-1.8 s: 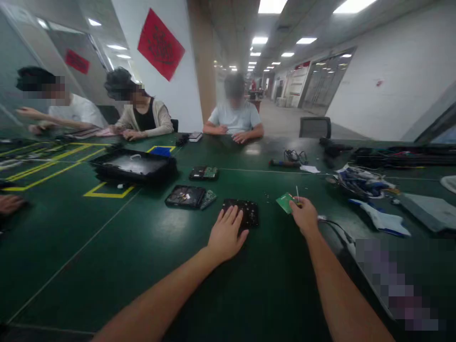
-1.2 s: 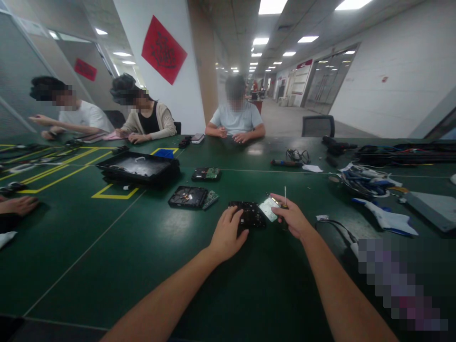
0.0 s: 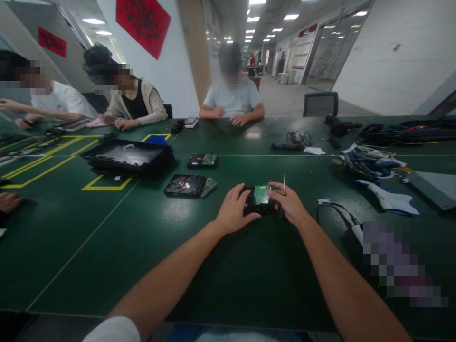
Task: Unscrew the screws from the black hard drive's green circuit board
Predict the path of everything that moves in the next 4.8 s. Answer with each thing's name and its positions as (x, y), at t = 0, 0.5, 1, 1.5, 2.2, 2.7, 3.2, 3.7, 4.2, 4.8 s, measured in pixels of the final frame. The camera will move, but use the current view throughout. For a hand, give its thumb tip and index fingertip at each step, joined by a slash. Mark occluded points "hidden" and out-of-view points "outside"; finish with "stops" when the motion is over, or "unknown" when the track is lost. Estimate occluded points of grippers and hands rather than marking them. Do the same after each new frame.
left hand: (258, 215)/(251, 190) (254, 211)/(250, 192) (254, 210)/(249, 192) (254, 211)/(251, 192) (255, 211)/(254, 196) (254, 211)/(254, 196) (256, 216)/(259, 202) (262, 183)/(263, 179) (265, 181)/(268, 181) (270, 182)/(270, 182)
right hand: (268, 192)/(269, 183) (267, 193)/(268, 186) (267, 194)/(268, 187) (266, 196)/(267, 190) (267, 196)/(267, 190) (267, 196)/(267, 190) (282, 186)/(281, 181) (283, 190)/(280, 188) stops

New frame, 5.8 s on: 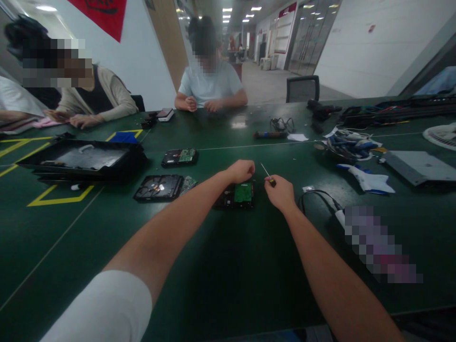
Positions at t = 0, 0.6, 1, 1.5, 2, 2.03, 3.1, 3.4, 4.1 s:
green circuit board: (243, 193) (243, 193) (243, 193) (243, 193) (243, 193) (243, 193) (244, 198) (233, 205) (234, 207)
yellow and black screwdriver: (271, 180) (271, 180) (272, 180) (272, 181) (272, 178) (273, 177) (267, 181) (256, 191) (271, 180)
left hand: (249, 174)/(252, 173) (254, 179)/(254, 178) (253, 176)/(254, 176) (249, 174)/(249, 172) (259, 172)/(259, 172) (260, 172)/(260, 173) (240, 214)/(227, 194) (247, 221)/(224, 189) (239, 219)/(234, 202)
right hand: (267, 181)/(265, 180) (268, 181)/(265, 179) (268, 181)/(266, 179) (268, 181)/(266, 180) (258, 176)/(262, 171) (258, 176)/(262, 172) (255, 184)/(257, 185) (246, 198)/(249, 198) (256, 181)/(259, 182)

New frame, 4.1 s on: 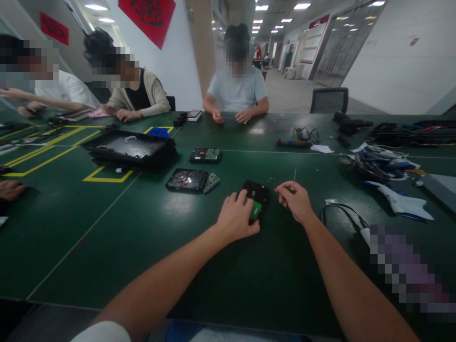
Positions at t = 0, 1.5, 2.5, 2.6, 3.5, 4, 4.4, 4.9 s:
black hard drive: (252, 201) (271, 209) stops
green circuit board: (252, 209) (262, 207) stops
yellow and black screwdriver: (293, 188) (278, 198) (277, 198) (278, 198) (279, 199) (280, 194) (278, 197) (278, 197)
left hand: (257, 221)/(253, 205) (257, 219)/(264, 207) stops
right hand: (278, 187)/(280, 188) (272, 195)/(270, 198) (271, 196)/(270, 198) (272, 195)/(271, 199) (273, 198)/(270, 199) (277, 195)/(274, 192) (276, 197)/(271, 198) (276, 198)/(272, 199)

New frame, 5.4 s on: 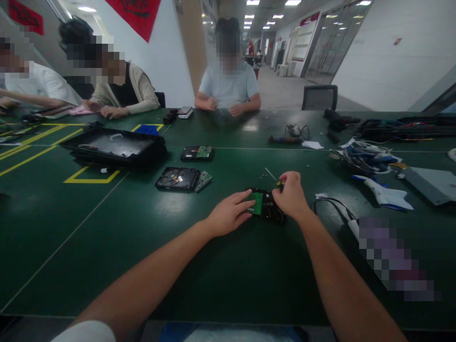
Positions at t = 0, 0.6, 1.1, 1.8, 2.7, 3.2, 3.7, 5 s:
yellow and black screwdriver: (279, 184) (292, 175) (285, 172) (281, 172) (283, 173) (280, 173) stops
left hand: (249, 216)/(257, 202) (260, 218)/(259, 188) (256, 218)/(255, 190) (257, 213)/(255, 190) stops
right hand: (278, 188)/(280, 177) (287, 175)/(289, 168) (279, 177)/(289, 159) (276, 179)/(285, 158) (274, 179)/(287, 159) (272, 179)/(283, 159) stops

